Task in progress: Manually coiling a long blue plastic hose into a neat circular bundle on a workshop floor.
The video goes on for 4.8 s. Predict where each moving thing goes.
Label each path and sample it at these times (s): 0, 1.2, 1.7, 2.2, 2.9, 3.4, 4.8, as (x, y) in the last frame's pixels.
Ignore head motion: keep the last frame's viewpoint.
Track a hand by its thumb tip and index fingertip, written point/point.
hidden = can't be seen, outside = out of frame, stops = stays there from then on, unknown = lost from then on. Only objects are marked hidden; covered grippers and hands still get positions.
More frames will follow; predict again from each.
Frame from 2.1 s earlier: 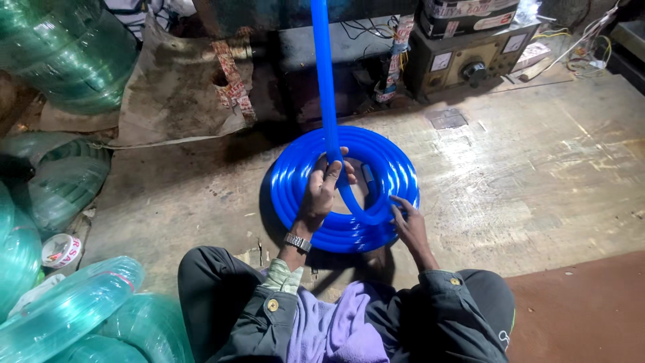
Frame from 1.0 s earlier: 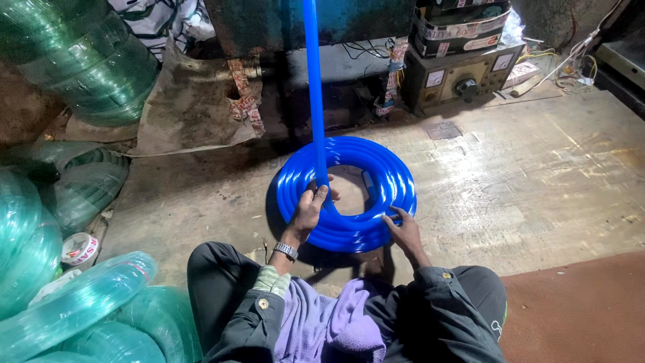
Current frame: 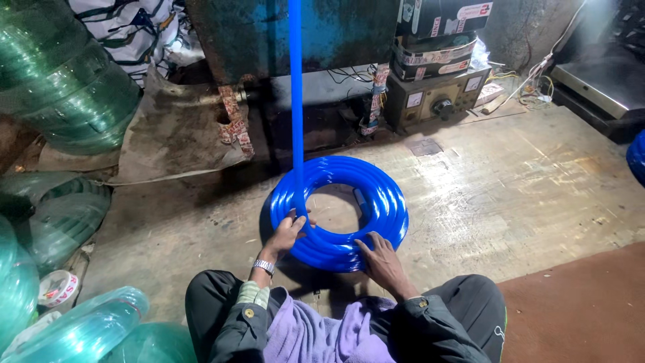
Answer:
left hand: (304, 216)/(308, 210) (294, 220)/(297, 215) (304, 225)/(293, 217) (301, 226)/(288, 219) (300, 227)/(287, 213) (302, 227)/(297, 212) (298, 208)/(296, 195)
right hand: (364, 264)/(356, 240) (362, 263)/(353, 239) (358, 257)/(352, 240) (358, 253)/(359, 241) (358, 251)/(357, 241) (357, 249)/(363, 238) (314, 106)/(322, 84)

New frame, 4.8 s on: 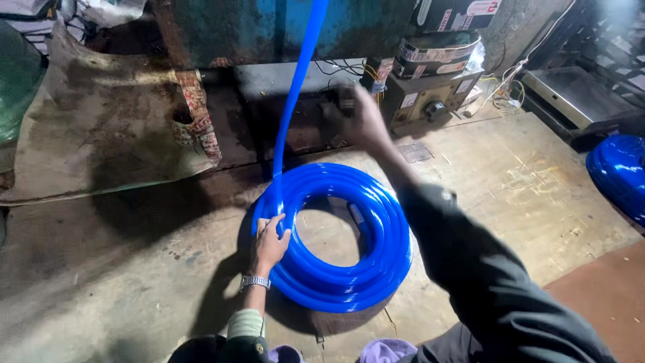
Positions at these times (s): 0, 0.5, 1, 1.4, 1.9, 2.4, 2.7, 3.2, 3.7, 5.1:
right hand: (326, 113)/(337, 84) (307, 18)/(317, 1) (374, 91)/(382, 74) (403, 117)/(414, 103) (415, 132)/(430, 115) (400, 151)/(412, 133) (418, 154)/(429, 141) (409, 167)/(418, 155) (406, 178)/(415, 165) (398, 215)/(407, 203)

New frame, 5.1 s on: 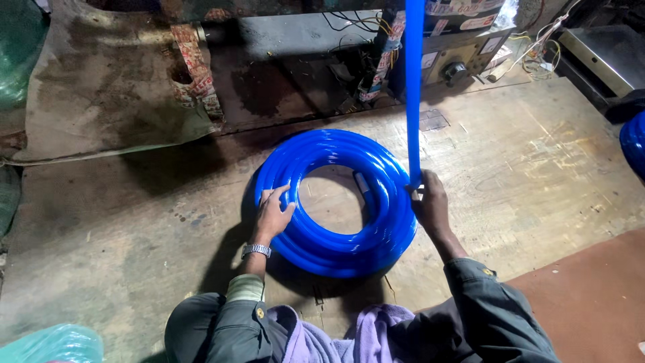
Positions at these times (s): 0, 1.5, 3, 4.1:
blue plastic hose: (336, 149) (351, 150) (367, 158) (358, 155)
left hand: (292, 204)/(289, 186) (361, 143)/(342, 121) (365, 205)/(371, 194) (355, 223)/(353, 242)
right hand: (405, 185)/(416, 173) (404, 225)/(403, 205) (407, 216)/(403, 208) (394, 223)/(405, 207)

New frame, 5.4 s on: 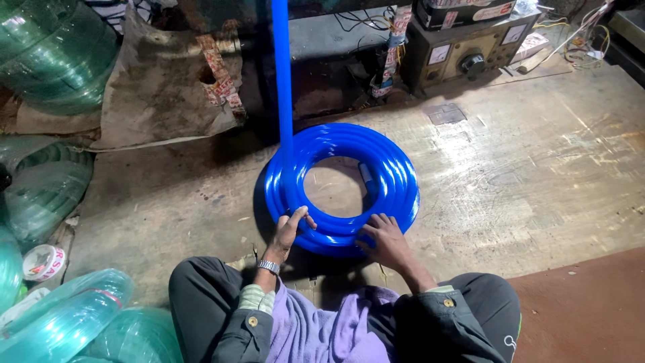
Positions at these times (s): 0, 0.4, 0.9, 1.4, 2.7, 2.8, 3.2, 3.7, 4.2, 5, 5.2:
blue plastic hose: (342, 142) (337, 142) (331, 141) (328, 141) (324, 139) (325, 139) (326, 139) (330, 140) (330, 141) (319, 136) (323, 137)
left hand: (306, 207)/(308, 217) (301, 203)/(300, 198) (278, 173)/(271, 170) (277, 179)/(273, 187) (285, 179)/(274, 167) (284, 180)/(275, 167) (285, 182)/(274, 166) (285, 182)/(278, 168) (285, 183)/(279, 170) (280, 177)/(286, 171) (283, 178)/(286, 171)
right hand: (358, 245)/(363, 238) (356, 246)/(361, 236) (351, 243)/(348, 236) (350, 242)/(347, 237) (315, 235)/(309, 229) (316, 235)/(308, 227) (314, 230)/(311, 222) (308, 81)/(309, 63) unknown

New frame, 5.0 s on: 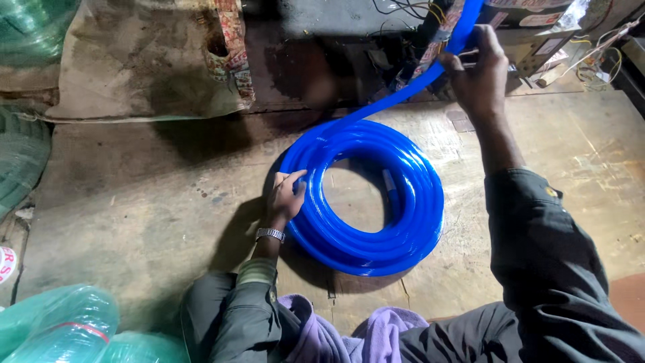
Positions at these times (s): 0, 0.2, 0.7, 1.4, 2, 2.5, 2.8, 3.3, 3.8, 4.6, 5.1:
left hand: (304, 180)/(305, 170) (306, 180)/(304, 170) (304, 184)/(305, 171) (303, 186)/(305, 173) (305, 188)/(306, 174) (304, 190)/(306, 174) (296, 183)/(299, 171) (310, 195)/(304, 173) (309, 198)/(303, 173) (311, 194)/(303, 173) (317, 211)/(305, 176)
right hand: (443, 54)/(460, 43) (433, 67)/(449, 59) (446, 90)/(456, 78) (438, 101)/(450, 90) (432, 117)/(444, 104) (430, 129)/(441, 119) (438, 136)/(447, 126) (437, 147)/(447, 137) (434, 155)/(445, 147) (436, 138)/(450, 123) (466, 151)/(476, 142)

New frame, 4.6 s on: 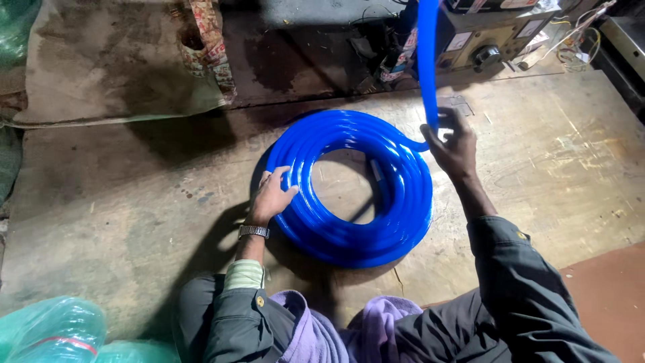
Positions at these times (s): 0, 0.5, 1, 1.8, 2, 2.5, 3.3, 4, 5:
blue plastic hose: (349, 132) (352, 130) (352, 130) (358, 131) (361, 131) (366, 131) (392, 137) (390, 138) (383, 138)
left hand: (298, 188)/(289, 168) (304, 205)/(291, 171) (304, 206)/(290, 171) (323, 223)/(300, 176) (325, 220)/(301, 178) (345, 171)/(340, 152) (427, 141)/(419, 120) (406, 183)/(409, 171) (389, 206)/(389, 224)
right hand: (419, 125)/(433, 110) (450, 138)/(459, 128) (438, 164)/(453, 157) (427, 193)/(441, 187) (426, 206)/(436, 192) (418, 212)/(419, 190) (416, 218)/(415, 195) (424, 197)/(432, 193) (429, 201)/(434, 193)

